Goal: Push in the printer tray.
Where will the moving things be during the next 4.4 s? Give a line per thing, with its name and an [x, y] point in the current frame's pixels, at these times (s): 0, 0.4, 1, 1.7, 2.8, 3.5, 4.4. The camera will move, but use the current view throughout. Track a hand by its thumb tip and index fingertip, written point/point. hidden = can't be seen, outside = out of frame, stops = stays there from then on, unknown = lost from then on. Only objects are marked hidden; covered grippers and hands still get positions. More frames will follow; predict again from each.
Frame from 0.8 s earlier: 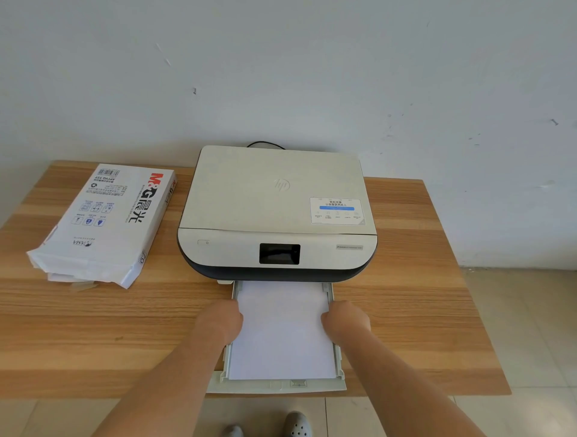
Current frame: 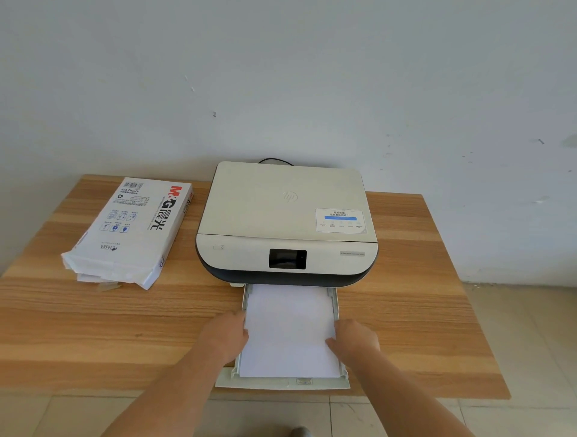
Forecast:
printer tray with white paper: [288, 336] [289, 338] [290, 338] [289, 338] [288, 327] [288, 321] [290, 309]
left hand: [248, 322]/[246, 319] [259, 355]/[257, 333] [271, 394]/[269, 345] [264, 391]/[265, 344] [263, 376]/[265, 326] [263, 365]/[266, 314] [266, 337]/[267, 288]
right hand: [332, 333]/[336, 331] [320, 359]/[325, 339] [313, 394]/[317, 346] [315, 395]/[318, 350] [315, 375]/[320, 325] [313, 363]/[316, 311] [312, 341]/[315, 291]

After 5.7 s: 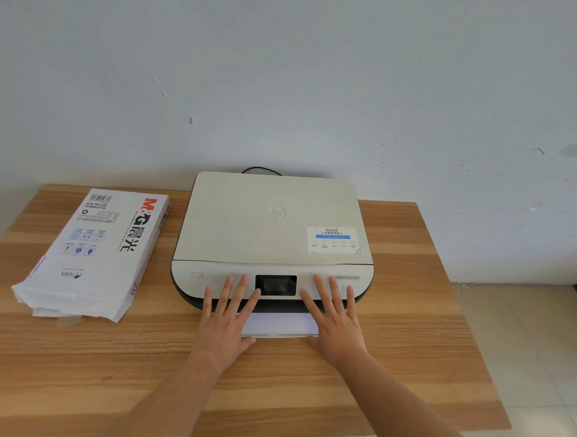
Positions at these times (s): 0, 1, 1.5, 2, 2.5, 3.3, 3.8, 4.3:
left hand: [253, 344]/[254, 288] [249, 337]/[251, 287] [242, 337]/[251, 287] [240, 333]/[251, 287] [237, 330]/[250, 286] [235, 328]/[250, 282] [241, 324]/[253, 283] [257, 323]/[251, 288]
right hand: [307, 345]/[305, 289] [307, 334]/[305, 287] [307, 331]/[305, 286] [306, 330]/[305, 287] [308, 326]/[304, 288] [310, 320]/[303, 286] [308, 318]/[304, 287] [299, 327]/[303, 289]

